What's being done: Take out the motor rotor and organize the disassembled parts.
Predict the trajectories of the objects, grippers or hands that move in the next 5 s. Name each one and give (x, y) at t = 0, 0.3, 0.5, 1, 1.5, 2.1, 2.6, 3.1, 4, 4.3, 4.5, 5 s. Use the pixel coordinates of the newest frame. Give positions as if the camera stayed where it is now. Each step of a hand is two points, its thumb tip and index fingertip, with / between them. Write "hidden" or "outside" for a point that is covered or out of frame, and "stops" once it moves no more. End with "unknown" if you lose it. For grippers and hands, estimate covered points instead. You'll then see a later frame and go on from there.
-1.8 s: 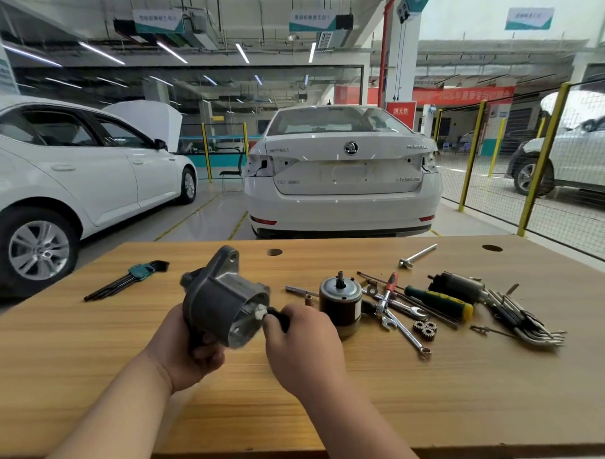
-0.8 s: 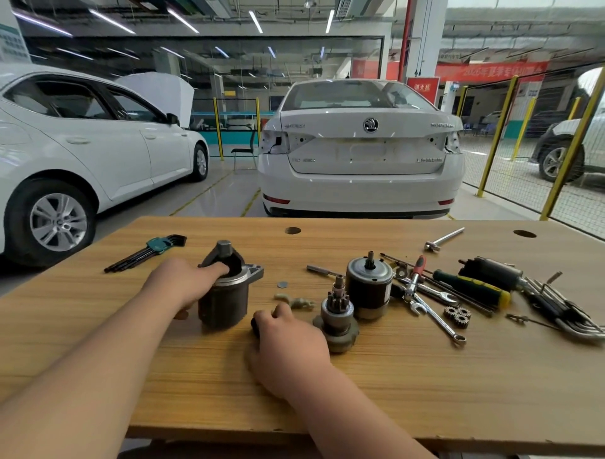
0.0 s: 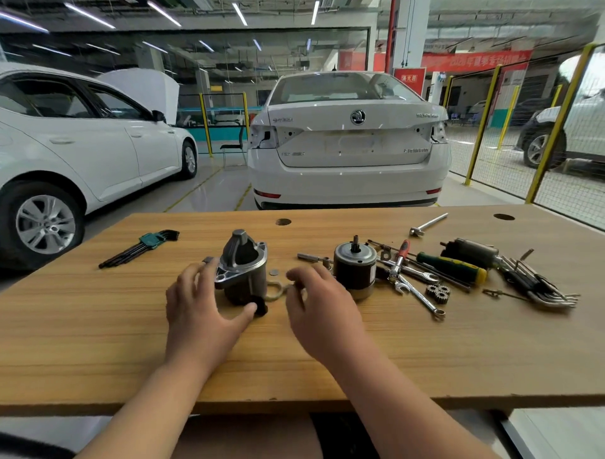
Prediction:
pinion drive gear assembly: (324, 291) (324, 288) (321, 285) (307, 285) (297, 289) stops
black cylindrical motor body with rotor: (354, 268) (354, 268) (354, 268) (354, 268) (347, 262) (347, 264) (345, 258) (345, 258) (349, 262) stops
red-handled ratchet wrench: (400, 258) (400, 258) (400, 258) (400, 258) (400, 258) (420, 251) (444, 243) (457, 238) (489, 243) stops
black-handled socket driver: (381, 274) (381, 274) (381, 274) (381, 274) (381, 274) (381, 274) (380, 235) (391, 249) (397, 253) stops
cluster of small planet gears: (438, 292) (438, 292) (438, 292) (438, 292) (438, 292) hidden hidden hidden hidden (369, 297) (375, 299) (375, 299)
green and yellow screwdriver: (450, 268) (450, 268) (450, 268) (450, 268) (450, 268) (450, 268) (450, 268) (450, 268) (450, 268) (450, 268) (450, 268) (440, 260)
left hand: (251, 305)/(214, 258) (333, 302)/(311, 267) (329, 295)/(316, 274) (326, 293)/(285, 255) (355, 298)/(327, 253) (368, 293)/(316, 252) (381, 302)/(356, 259) (377, 302)/(355, 261) (379, 303)/(358, 264) (373, 304)/(357, 268) (375, 305)/(357, 268) (381, 325)/(377, 294)
right hand: (285, 285)/(282, 271) (327, 291)/(337, 263) (317, 287)/(321, 267) (359, 251)/(382, 223) (320, 259)/(349, 241) (391, 257)/(400, 250) (382, 247)/(392, 245) (393, 260)/(404, 253) (422, 275)/(427, 276) (357, 291)/(360, 285) (368, 270)/(375, 281) (438, 275)/(435, 277)

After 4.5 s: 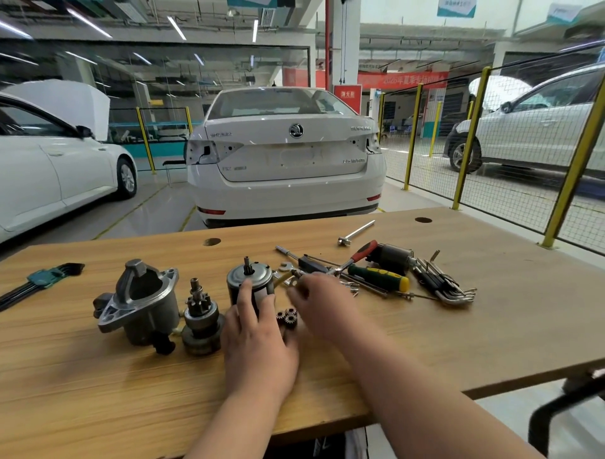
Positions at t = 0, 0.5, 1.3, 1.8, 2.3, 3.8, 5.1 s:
red-handled ratchet wrench: (354, 258) (354, 258) (354, 258) (354, 258) (354, 258) (370, 238) (421, 275)
black-handled socket driver: (311, 265) (311, 265) (311, 265) (311, 265) (311, 265) (318, 253) hidden
long thin through bolt: (357, 282) (358, 283) (360, 285) (303, 298) (271, 268) (291, 286) (293, 294)
long thin through bolt: hidden hidden hidden (313, 286) (309, 282) (297, 286) (301, 291)
green and yellow screwdriver: (378, 277) (357, 269) (389, 273) stops
left hand: (291, 324)/(271, 288) (299, 345)/(293, 312) (312, 323)/(312, 299) (300, 285)/(311, 296) (273, 285)/(279, 291) (312, 296)/(314, 304) (317, 303)/(323, 306)
right hand: (286, 287)/(294, 298) (357, 283)/(356, 286) (377, 297)/(381, 297) (319, 300)/(314, 313) (331, 259)/(326, 266) (328, 254)/(333, 252) (342, 274)/(339, 269)

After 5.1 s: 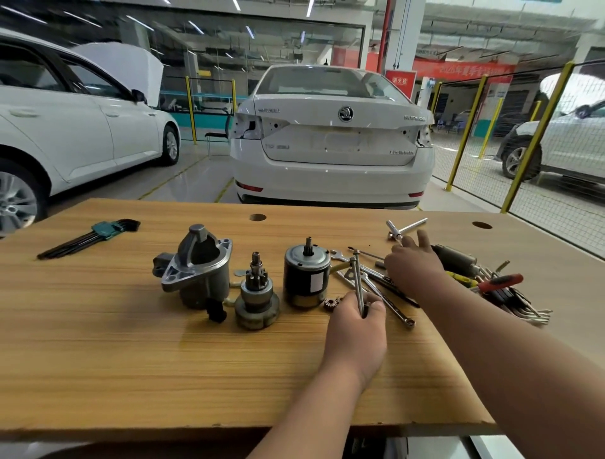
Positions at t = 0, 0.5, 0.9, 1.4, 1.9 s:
silver starter drive housing: (199, 268) (199, 268) (204, 269) (210, 269) (215, 270)
long thin through bolt: (356, 285) (270, 182) (263, 245) (273, 265) (273, 265)
long thin through bolt: (360, 283) (276, 178) (275, 237) hidden hidden
left hand: (376, 298)/(383, 303) (268, 205)/(271, 217) (268, 247)/(275, 251) (277, 232)/(270, 239) (208, 250)/(195, 251)
right hand: (394, 271)/(391, 264) (329, 233)/(326, 237) (312, 247)/(316, 254) (318, 231)/(318, 243) (342, 254)/(338, 251)

